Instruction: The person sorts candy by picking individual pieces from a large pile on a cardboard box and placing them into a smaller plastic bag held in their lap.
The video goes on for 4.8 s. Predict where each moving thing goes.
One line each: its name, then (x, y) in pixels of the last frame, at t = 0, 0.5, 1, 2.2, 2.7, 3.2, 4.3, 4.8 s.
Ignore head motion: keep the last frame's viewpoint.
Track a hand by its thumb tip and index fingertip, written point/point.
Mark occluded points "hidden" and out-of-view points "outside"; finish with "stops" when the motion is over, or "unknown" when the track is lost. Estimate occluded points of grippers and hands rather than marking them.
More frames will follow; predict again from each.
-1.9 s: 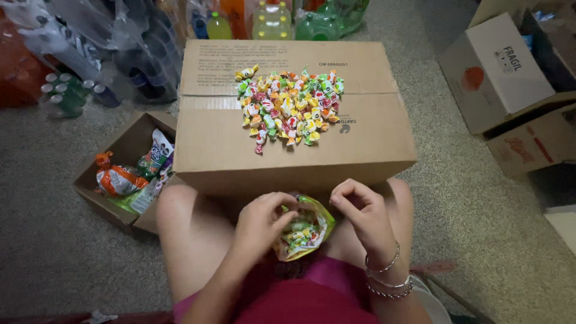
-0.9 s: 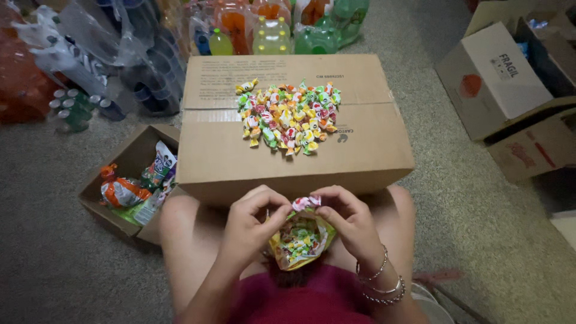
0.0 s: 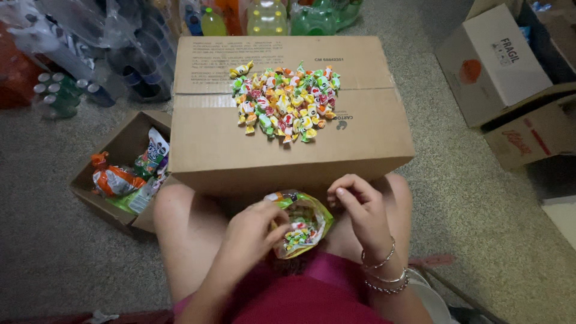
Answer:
green wrapped candy: hidden hidden hidden (265, 130) (274, 167) hidden hidden hidden
yellow and white wrapped candy: hidden hidden hidden (310, 135) (310, 135) (310, 135) (306, 154) (288, 188)
left hand: (291, 228)/(283, 222) (269, 148)/(272, 136) (275, 135)/(279, 127) (260, 138)/(258, 133) (255, 168)/(257, 167) (279, 217)/(281, 205) (269, 198)/(271, 189) (278, 180)/(279, 185)
right hand: (337, 190)/(331, 195) (335, 193)/(327, 193) (330, 189)/(323, 188) (312, 218)/(311, 214) (312, 213)/(309, 212) (320, 209)/(316, 206) (315, 163)/(316, 165) (303, 195)/(302, 198)

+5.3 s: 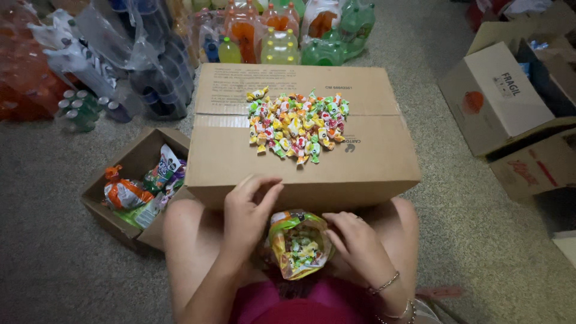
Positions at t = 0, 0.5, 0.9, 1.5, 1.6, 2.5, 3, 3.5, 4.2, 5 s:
red and white wrapped candy: hidden hidden (289, 149) (286, 215) hidden hidden hidden hidden hidden hidden
yellow and white wrapped candy: hidden hidden (330, 143) (324, 139) (325, 140) (306, 229) hidden hidden hidden hidden
orange and white wrapped candy: (301, 158) (301, 158) (301, 158) (301, 158) (301, 158) (301, 158) (300, 155) (311, 208) hidden hidden
yellow and white wrapped candy: hidden hidden hidden hidden hidden (314, 156) (314, 156) (314, 156) (309, 165) (303, 241)
left hand: (279, 185)/(282, 182) (295, 150)/(292, 151) (279, 150)/(280, 150) (297, 217)/(301, 206) (294, 205)/(297, 199) (292, 167)/(293, 161) (303, 163)/(300, 159) (297, 207)/(296, 208) (289, 239)/(289, 236) (284, 209)/(282, 212)
right hand: (326, 233)/(323, 220) (341, 197)/(338, 195) (329, 137)/(332, 132) (325, 142)/(329, 140) (327, 141)/(329, 138) (321, 229)/(320, 223) (324, 230)/(322, 226) (334, 204)/(332, 181) (315, 175)/(318, 171) (316, 250)/(313, 243)

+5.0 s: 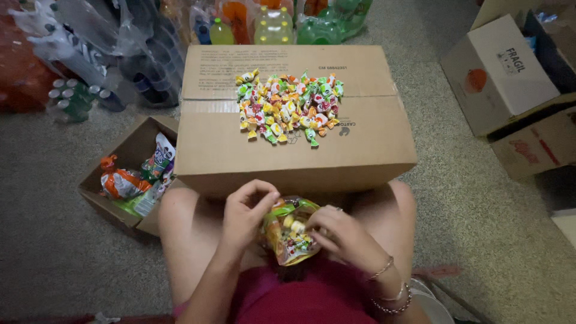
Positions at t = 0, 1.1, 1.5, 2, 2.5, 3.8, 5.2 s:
left hand: (277, 194)/(276, 197) (259, 119)/(245, 90) (257, 120)/(243, 90) (248, 120)/(233, 92) (257, 129)/(241, 92) (280, 163)/(292, 154) (292, 198)/(288, 195)
right hand: (311, 235)/(308, 228) (356, 190)/(349, 209) (347, 191)/(343, 208) (325, 177)/(323, 193) (335, 193)/(336, 205) (311, 179)/(309, 156) (316, 199)/(317, 193)

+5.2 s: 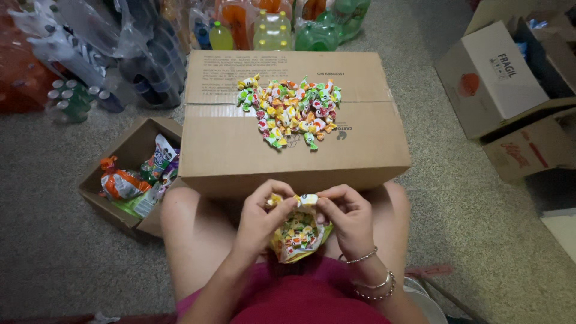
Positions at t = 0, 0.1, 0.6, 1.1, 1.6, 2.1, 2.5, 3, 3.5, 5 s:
yellow and white wrapped candy: (275, 200) (274, 199) (295, 192) (322, 156) (297, 231) hidden hidden hidden hidden hidden
yellow and white wrapped candy: hidden hidden hidden hidden hidden hidden (273, 123) (294, 171) hidden hidden
left hand: (294, 200)/(290, 197) (298, 199)/(295, 197) (289, 194)/(294, 190) (293, 193)/(295, 176) (276, 184)/(278, 174) (285, 119)/(290, 113) (281, 122)/(279, 118) (284, 174)/(278, 165) (292, 225)/(293, 213) (241, 141)/(243, 145)
right hand: (317, 201)/(318, 195) (317, 200)/(318, 194) (306, 220)/(305, 200) (332, 165)/(333, 163) (309, 228)/(307, 220) (316, 180)/(314, 176) (321, 199)/(319, 197) (337, 205)/(335, 206) (332, 207)/(328, 205) (320, 194)/(322, 190)

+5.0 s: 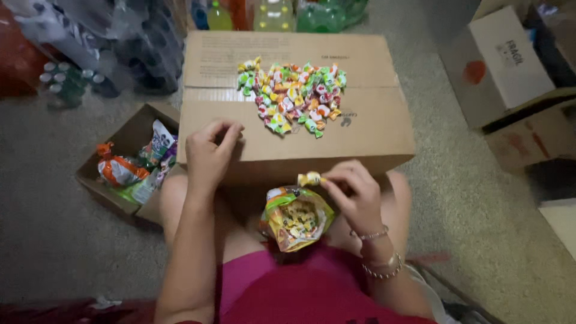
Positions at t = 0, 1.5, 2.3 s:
right hand: (322, 181)/(324, 178) (333, 94)/(337, 93) (318, 215)/(318, 210)

